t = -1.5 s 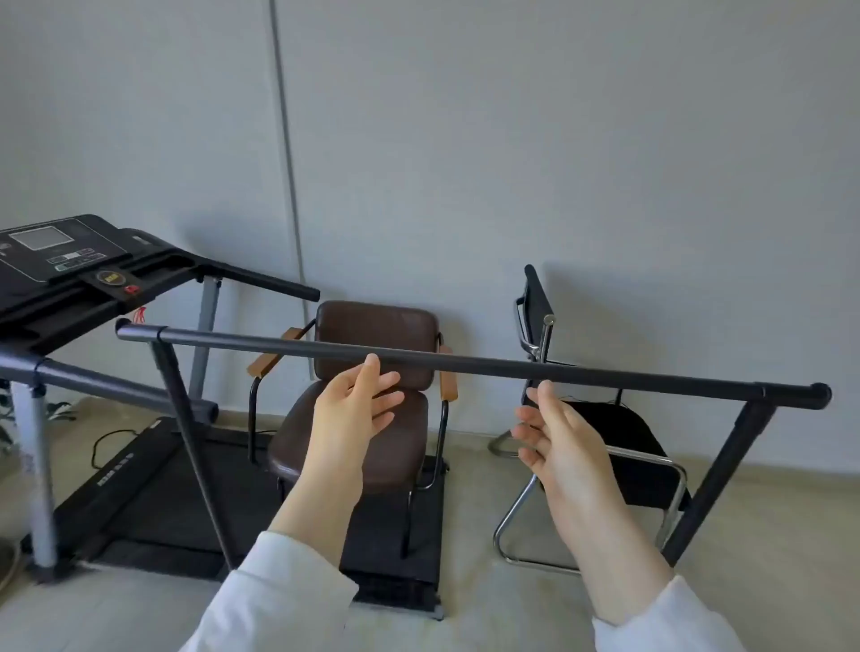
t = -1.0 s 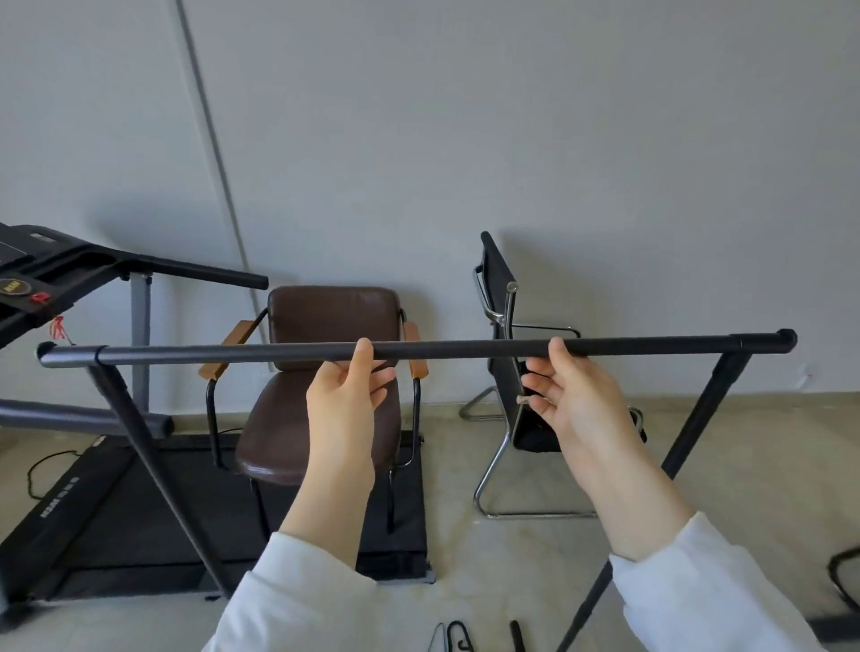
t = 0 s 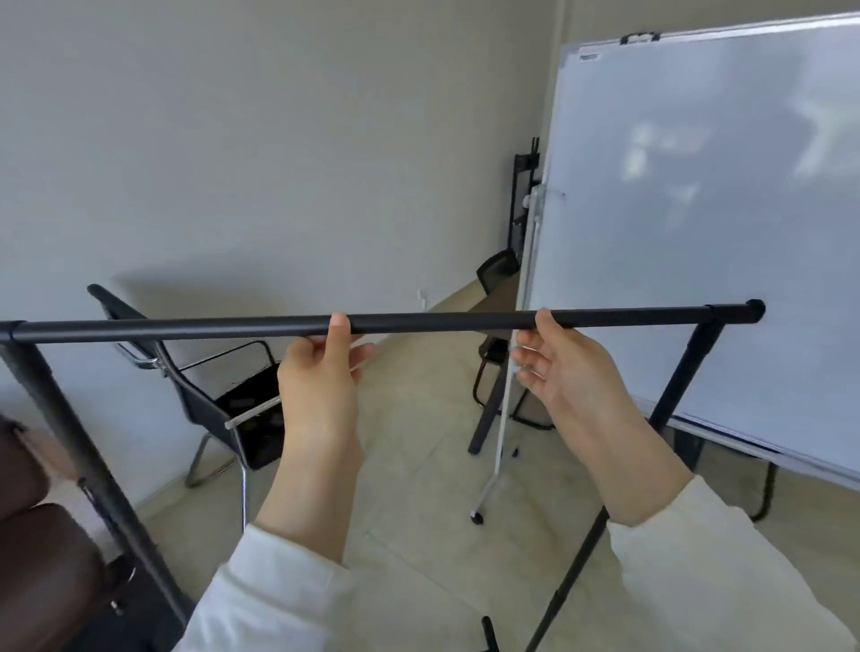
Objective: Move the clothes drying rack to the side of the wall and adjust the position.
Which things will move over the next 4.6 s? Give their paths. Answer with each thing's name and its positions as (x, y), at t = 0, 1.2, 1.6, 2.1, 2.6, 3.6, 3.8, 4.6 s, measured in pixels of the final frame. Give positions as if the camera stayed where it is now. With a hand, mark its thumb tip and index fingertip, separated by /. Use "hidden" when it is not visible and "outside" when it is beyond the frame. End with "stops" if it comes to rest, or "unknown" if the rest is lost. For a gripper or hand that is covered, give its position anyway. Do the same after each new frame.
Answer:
black clothes drying rack: (403, 323) outside hidden hidden hidden hidden hidden hidden
left hand: (336, 308)/(354, 330) outside unknown

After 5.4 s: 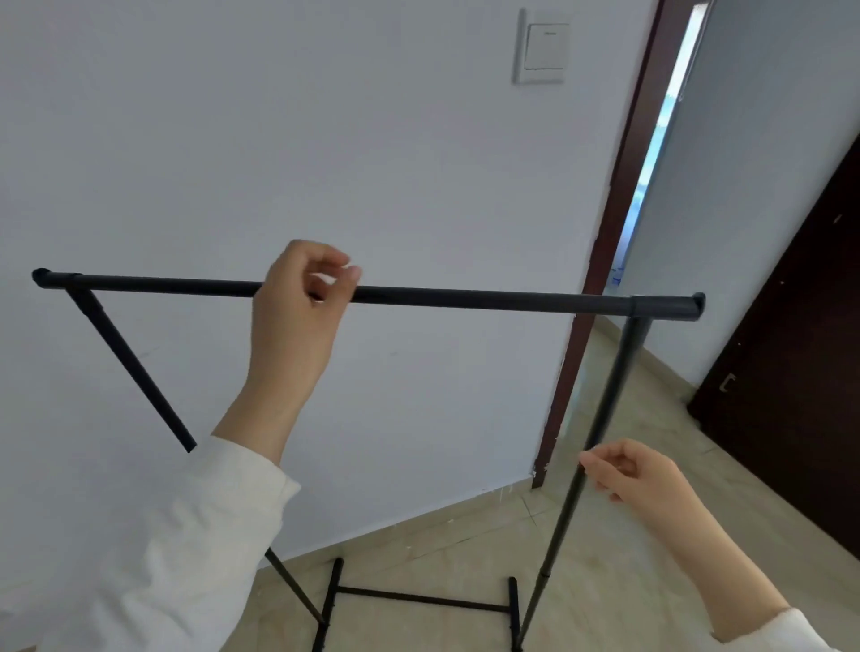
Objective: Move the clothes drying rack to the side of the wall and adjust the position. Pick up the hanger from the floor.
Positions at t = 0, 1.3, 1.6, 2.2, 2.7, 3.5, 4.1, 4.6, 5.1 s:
black clothes drying rack: (370, 294) (354, 257) (380, 249) (399, 243) (399, 241) (464, 224) (669, 467) hidden hidden
left hand: (354, 262)/(345, 258) (531, 235)/(525, 232) (548, 222)/(541, 221) (560, 213)/(549, 212) (553, 209)/(544, 208) (582, 215)/(582, 201) outside unknown
right hand: (576, 457)/(578, 461) (550, 349)/(558, 340) (559, 328)/(567, 322) (564, 308)/(564, 304) (560, 302)/(559, 299) (608, 317)/(614, 314) outside unknown

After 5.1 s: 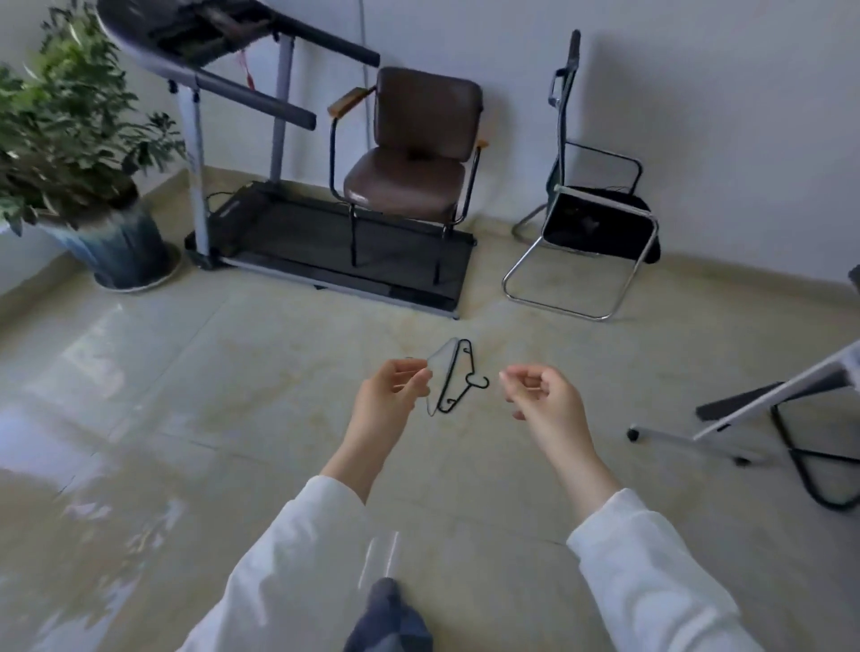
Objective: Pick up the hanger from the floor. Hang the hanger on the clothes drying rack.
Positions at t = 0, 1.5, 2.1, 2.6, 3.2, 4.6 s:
blue wire hanger: (438, 372) (438, 372) (436, 371) (439, 366) (442, 337) (186, 434)
black plastic hanger: (461, 376) (461, 376) (459, 374) (462, 371) (453, 333) (173, 422)
left hand: (425, 365)/(427, 361) (429, 342)/(429, 342) (423, 374)/(419, 374) (429, 370)/(429, 368) (445, 337)/(443, 337) (170, 409)/(175, 417)
right hand: (498, 371)/(507, 372) (474, 357)/(476, 362) (461, 385)/(465, 391) (465, 383)/(467, 385) (452, 342)/(453, 342) (233, 411)/(228, 407)

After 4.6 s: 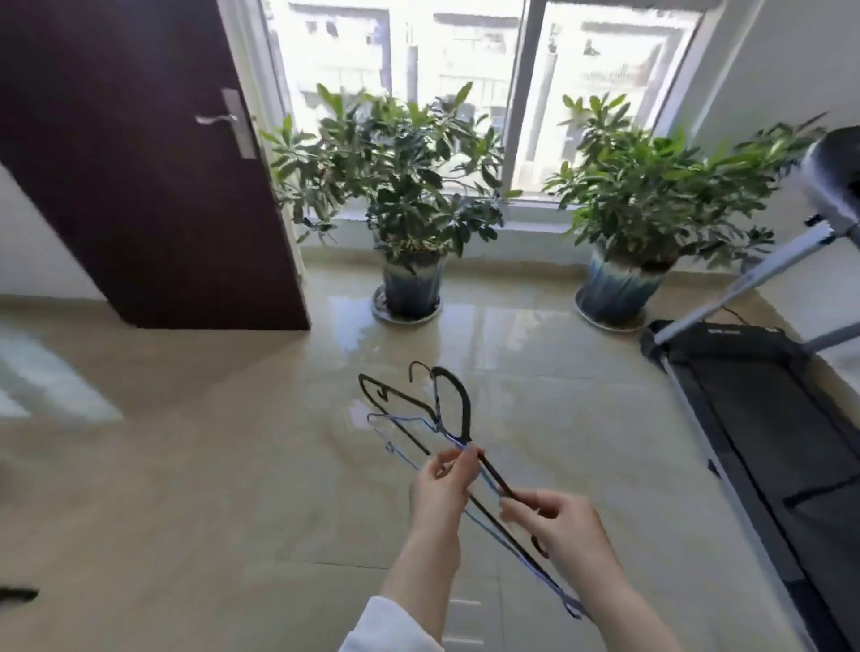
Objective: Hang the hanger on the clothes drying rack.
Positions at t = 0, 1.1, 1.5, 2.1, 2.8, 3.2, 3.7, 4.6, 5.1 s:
blue wire hanger: (457, 477) outside hidden hidden hidden hidden hidden hidden hidden
black plastic hanger: (464, 460) outside hidden hidden hidden hidden hidden hidden hidden
left hand: (476, 445)/(473, 451) outside unknown
right hand: (496, 506)/(497, 503) outside outside unknown

